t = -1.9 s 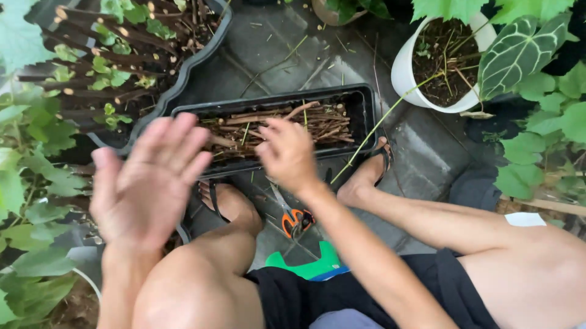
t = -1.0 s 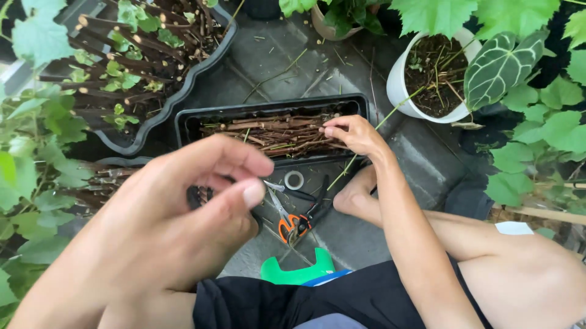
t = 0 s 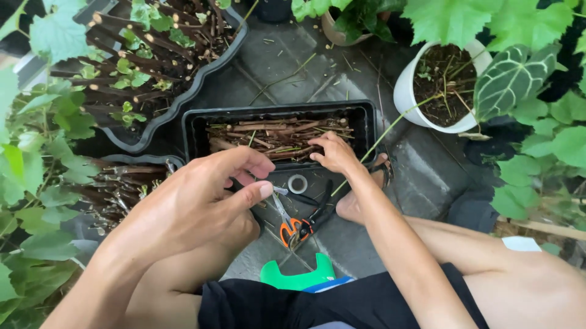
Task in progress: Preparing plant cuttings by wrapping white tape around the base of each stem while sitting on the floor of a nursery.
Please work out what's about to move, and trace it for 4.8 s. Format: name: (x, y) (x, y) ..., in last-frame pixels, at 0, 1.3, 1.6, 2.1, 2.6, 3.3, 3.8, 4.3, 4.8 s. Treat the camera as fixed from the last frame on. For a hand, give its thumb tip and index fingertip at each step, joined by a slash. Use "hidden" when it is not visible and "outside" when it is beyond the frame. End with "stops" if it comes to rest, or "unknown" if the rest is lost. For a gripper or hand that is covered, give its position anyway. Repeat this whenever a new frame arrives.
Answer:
brown woody cutting: hidden hidden hidden hidden (311, 108) (314, 139) (304, 143) (303, 142) (303, 138)
left hand: (261, 194)/(267, 180) (248, 187)/(252, 168) (250, 189)/(253, 169) (243, 181)/(248, 162) (243, 167)/(249, 153) (271, 164)/(269, 145) (273, 167)/(271, 155) (268, 164)/(271, 150) (269, 160)/(274, 141)
right hand: (314, 157)/(311, 142) (323, 143)/(325, 133) (298, 137)/(297, 133) (277, 137)/(279, 133) (308, 117)/(310, 108) (314, 142)/(313, 127) (329, 140)/(324, 124) (346, 135)/(334, 125) (350, 134)/(340, 128)

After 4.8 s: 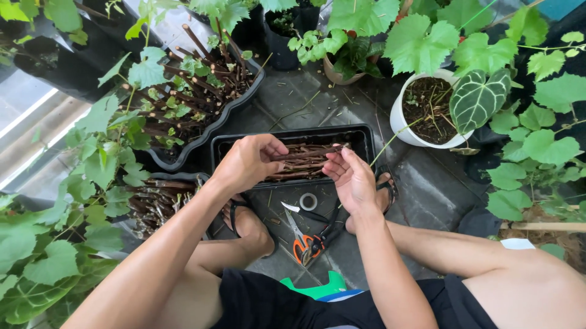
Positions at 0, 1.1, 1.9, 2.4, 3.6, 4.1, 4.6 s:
brown woody cutting: (307, 154) (259, 143) (265, 160) (281, 169) (286, 175) (277, 183) (286, 184)
black and red pruning shears: (320, 241) (311, 249) (306, 224) (322, 199) (316, 199) stops
left hand: (279, 170)/(282, 156) (260, 140)/(272, 129) (268, 147)/(275, 134) (285, 171)/(291, 155) (286, 183)/(292, 172) (280, 190)/(277, 187) (288, 186)/(284, 192)
right hand: (348, 152)/(339, 148) (315, 242)/(318, 227) (306, 242)/(315, 236) (313, 214)/(316, 209) (310, 211)/(315, 208) (307, 214)/(314, 212) (311, 213)/(320, 214)

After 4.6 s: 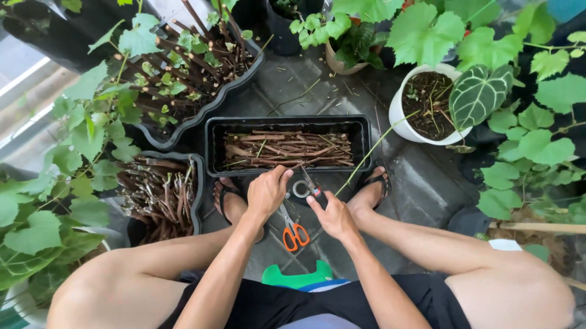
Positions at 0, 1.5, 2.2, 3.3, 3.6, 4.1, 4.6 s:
black and red pruning shears: (314, 190) (311, 192) (301, 214) (296, 211) stops
black-handled grafting knife: (299, 193) (299, 193) (299, 193) (322, 174) (321, 171) (312, 180) (308, 180)
left hand: (289, 172)/(284, 178) (284, 174)/(288, 190) (281, 167)/(289, 161) (286, 165)/(293, 161) (293, 168)/(301, 165) (294, 173)/(304, 171) (294, 171)/(304, 170)
right hand: (310, 200)/(318, 203) (308, 200)/(316, 207) (305, 222)/(318, 222) (328, 188)/(319, 177) (324, 183)/(318, 169) (318, 186)/(309, 173) (315, 187)/(307, 174)

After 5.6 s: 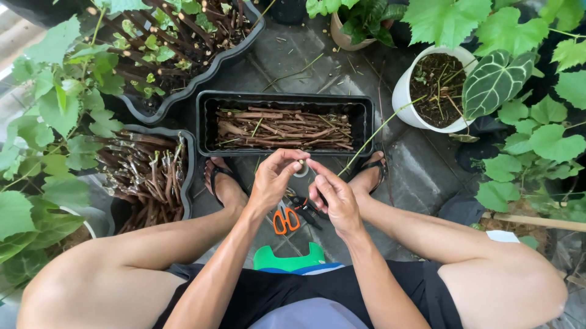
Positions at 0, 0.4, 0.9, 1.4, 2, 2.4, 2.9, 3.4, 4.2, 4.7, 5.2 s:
black-handled grafting knife: (318, 184) (314, 179) (314, 177) (313, 177) (314, 175) (314, 175) (315, 174) (314, 174) (313, 174) (314, 177) (315, 199)
left hand: (300, 164)/(303, 158) (302, 165)/(305, 160) (300, 164)/(305, 161) (301, 165)/(305, 160) (303, 166)/(305, 161) (304, 167)/(304, 164) (305, 168)/(304, 166) (305, 165)/(302, 168) (300, 165)/(300, 169) stops

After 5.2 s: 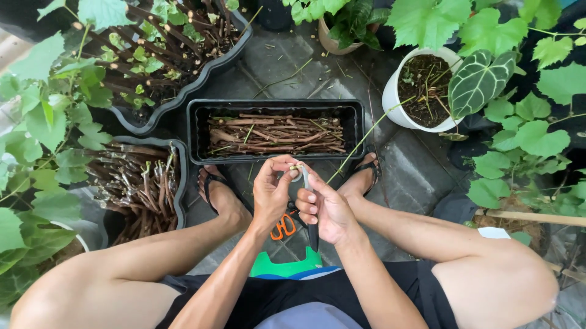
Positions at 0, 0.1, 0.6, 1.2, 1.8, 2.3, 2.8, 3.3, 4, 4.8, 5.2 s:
brown woody cutting: (292, 168) (291, 168) (287, 168) (249, 166) (289, 180) (321, 191) (319, 184) (295, 185) (253, 181) stops
black and red pruning shears: (295, 211) (295, 211) (295, 211) (295, 211) (295, 211) (299, 209) (303, 207) (307, 206) (317, 200) (325, 197) (322, 197)
black-handled grafting knife: (309, 201) (311, 202) (311, 200) (305, 183) (315, 178) hidden hidden hidden (309, 188) stops
thin green vine shoot: (367, 133) (367, 133) (367, 133) (367, 133) (367, 133) (367, 133) (379, 132) (365, 112) (320, 98) (363, 131) (356, 139)
left hand: (295, 169)/(291, 169) (295, 170)/(290, 170) (291, 170)/(286, 170) (234, 151)/(232, 147) (300, 177)/(303, 169) (328, 194)/(327, 186) (330, 186)/(330, 184) (318, 188)/(317, 185) (279, 182)/(276, 177) (275, 182)/(271, 175) (274, 182)/(269, 177)
right hand: (311, 177)/(301, 163) (310, 177)/(301, 163) (306, 177)/(298, 162) (293, 195)/(288, 186) (297, 200)/(294, 190) (327, 190)/(327, 183) (300, 212)/(312, 199) (311, 215)/(314, 206) (301, 216)/(314, 219) (313, 209)/(314, 215) (312, 211)/(316, 215)

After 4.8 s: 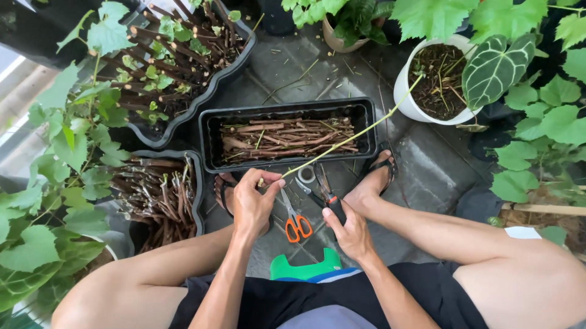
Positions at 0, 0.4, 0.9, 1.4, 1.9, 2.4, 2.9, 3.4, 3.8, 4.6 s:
black and red pruning shears: (331, 198) (329, 199) (327, 200) (325, 200) (323, 201) (323, 201) (320, 207) (314, 206) stops
thin green vine shoot: (363, 132) (356, 140) (356, 145) (351, 149) (349, 152) (295, 173) stops
right hand: (324, 209)/(327, 216) (323, 211)/(329, 215) (321, 212)/(327, 216) (321, 212)/(327, 217) (320, 210)/(329, 219) (321, 212)/(329, 223) (312, 220)/(328, 235) (314, 219)/(326, 231) (314, 219)/(326, 230) (315, 220)/(323, 224)

